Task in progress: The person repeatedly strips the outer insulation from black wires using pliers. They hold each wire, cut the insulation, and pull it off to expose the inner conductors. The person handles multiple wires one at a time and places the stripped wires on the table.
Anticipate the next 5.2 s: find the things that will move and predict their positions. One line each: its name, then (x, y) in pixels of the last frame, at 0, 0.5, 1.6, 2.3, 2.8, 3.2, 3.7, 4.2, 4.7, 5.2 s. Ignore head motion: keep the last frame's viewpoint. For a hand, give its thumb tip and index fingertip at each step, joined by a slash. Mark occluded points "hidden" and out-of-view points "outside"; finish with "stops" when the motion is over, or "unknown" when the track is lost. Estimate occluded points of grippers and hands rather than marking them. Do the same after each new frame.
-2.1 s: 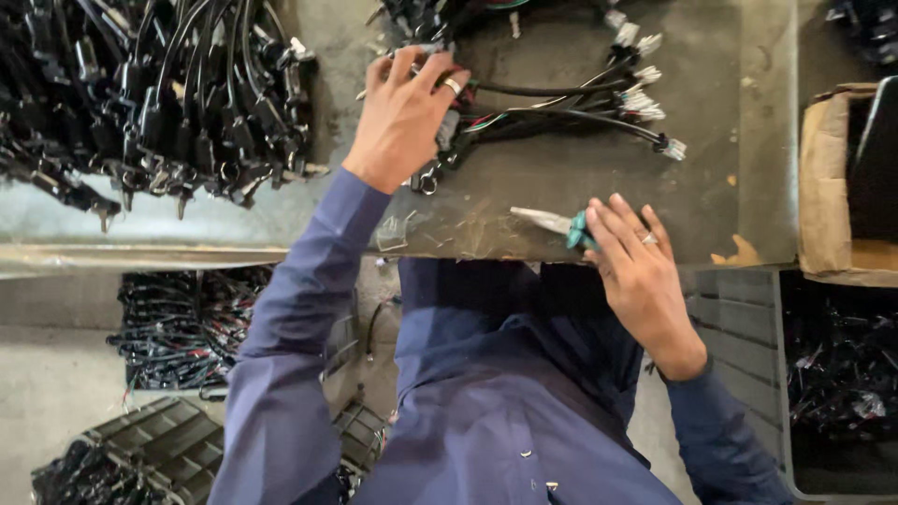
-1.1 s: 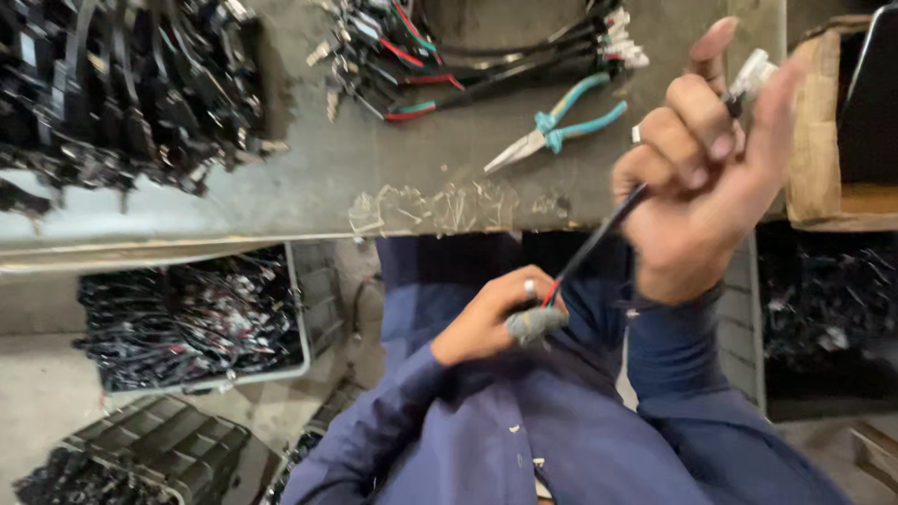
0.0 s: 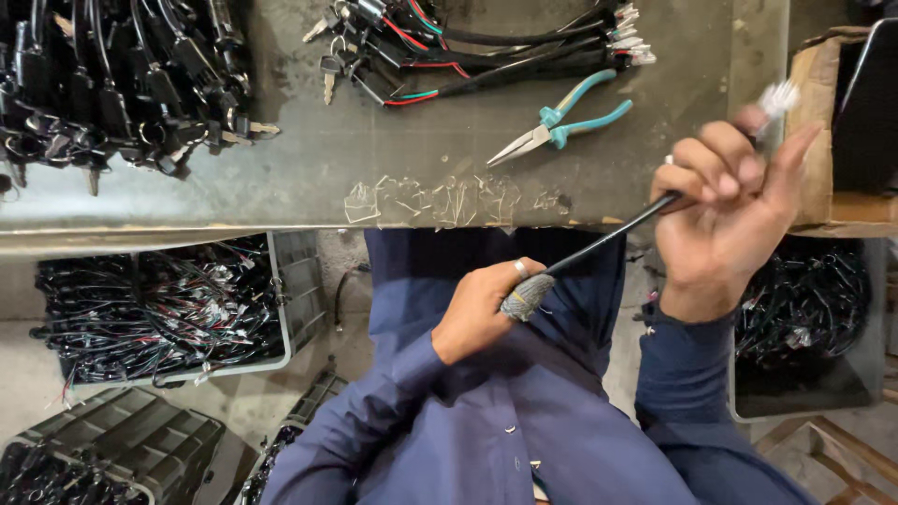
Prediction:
teal-handled needle-nose pliers: (553, 128) (553, 128) (553, 128) (553, 128) (561, 137) (563, 317) (547, 281) (533, 269) (529, 279) (511, 286)
black cable with key switch and white connector: (631, 224) (656, 202) (563, 184) (616, 207) (553, 147) (549, 164) (585, 220) (527, 175) (523, 178) (553, 194)
left hand: (539, 287)/(544, 269) (527, 289)/(527, 242) (502, 253)/(500, 224) (544, 291)/(536, 246) (500, 236)/(495, 215) (482, 231)/(489, 220) (498, 296)/(503, 261) (480, 287)/(483, 258) (482, 286)/(482, 265) (452, 278)/(450, 250)
right hand: (791, 143)/(722, 149) (569, 256)/(565, 240) (512, 282)/(507, 243) (531, 298)/(523, 273) (559, 182)/(576, 131) (547, 332)/(536, 306) (552, 286)/(539, 260) (552, 288)/(532, 251) (541, 292)/(526, 267) (516, 295)/(521, 279)

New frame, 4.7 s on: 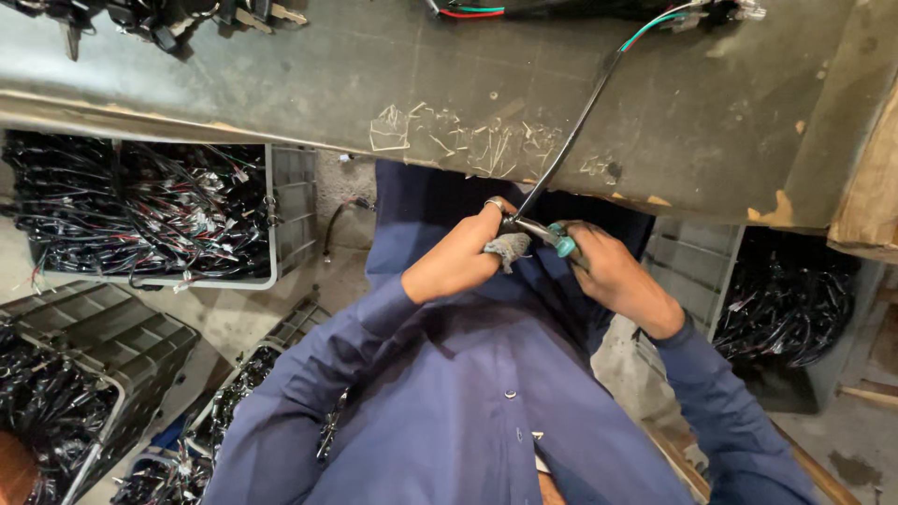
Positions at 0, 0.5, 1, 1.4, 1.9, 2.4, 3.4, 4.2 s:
teal-handled needle-nose pliers: (560, 241) (541, 246) (536, 248) (559, 271) (547, 248) (617, 95) (656, 46) (656, 46)
black cable with key switch and white connector: (579, 126) (610, 151) (614, 146) (613, 184) (606, 126) hidden hidden hidden
black cable with key switch and white connector: outside outside outside outside outside outside (673, 207) (684, 170)
left hand: (513, 242)/(516, 219) (480, 228)/(483, 197) (476, 236)/(484, 190) (522, 279)/(546, 240) (488, 263)/(501, 191) (358, 28)/outside (590, 262)/(609, 224) (575, 236)/(584, 214)
right hand: (570, 257)/(559, 228) (543, 257)/(552, 240) (529, 272)/(533, 242) (535, 264)/(537, 243) (535, 254)/(546, 232) (615, 153)/(647, 92) outside/(812, 173) (886, 142)/(795, 94)

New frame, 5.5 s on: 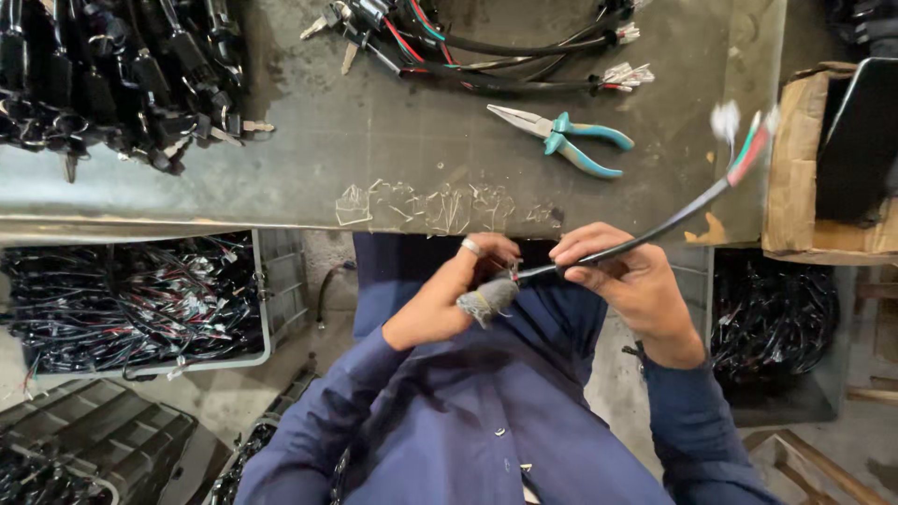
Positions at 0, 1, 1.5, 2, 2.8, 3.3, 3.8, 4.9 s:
teal-handled needle-nose pliers: (557, 135) (557, 135) (557, 135) (556, 140) (544, 281) (536, 270) (529, 280) (510, 293)
black cable with key switch and white connector: (631, 244) (566, 197) (615, 222) (518, 131) (599, 239) (527, 158) (524, 171) (536, 185)
left hand: (511, 294)/(518, 256) (495, 270)/(494, 232) (542, 298)/(541, 273) (488, 245)/(479, 228) (494, 291)/(508, 259) (484, 278)/(482, 240) (484, 279)/(477, 260) (471, 292)/(474, 250)
right hand: (562, 273)/(561, 257) (508, 296)/(501, 260) (540, 300)/(531, 280) (566, 164)/(595, 126) (547, 281)/(535, 253) (545, 291)/(536, 250) (539, 293)/(529, 269) (506, 298)/(507, 279)

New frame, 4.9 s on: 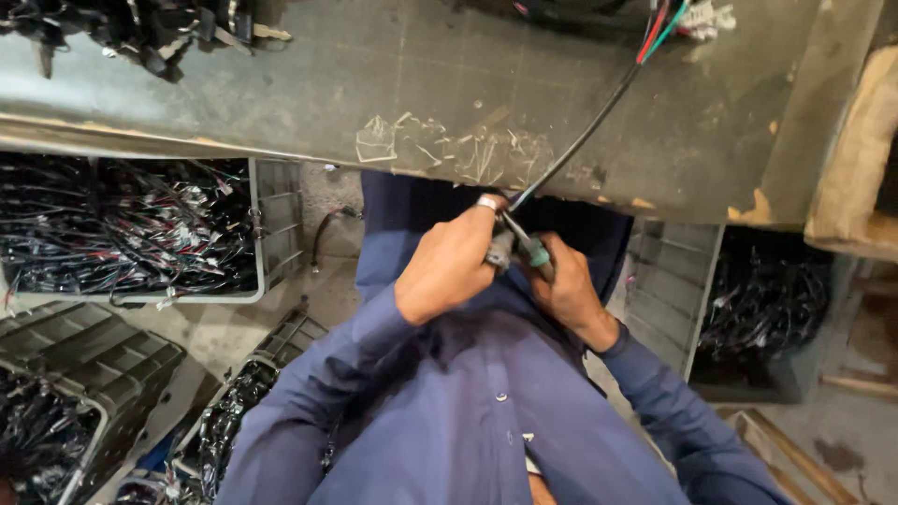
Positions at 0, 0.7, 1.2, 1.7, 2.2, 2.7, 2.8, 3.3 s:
teal-handled needle-nose pliers: (535, 251) (543, 244) (535, 231) (609, 111) (655, 71) stops
black cable with key switch and white connector: (589, 132) (577, 85) (576, 104) hidden hidden hidden hidden hidden
black cable with key switch and white connector: (575, 2) (575, 2) (575, 2) (575, 2) (612, 27) (705, 244) (711, 248) (682, 224)
left hand: (498, 246)/(508, 200) (493, 239)/(501, 175) (499, 240)/(503, 182) outside (503, 182)/(537, 146) (568, 274)/(598, 241) (580, 285)/(609, 248) (586, 277)/(613, 244)
right hand: (528, 257)/(532, 236) (542, 264)/(542, 229) (527, 244)/(535, 220) (600, 164)/(625, 109) (688, 112)/(624, 77) outside/(844, 199) outside outside/(845, 185)

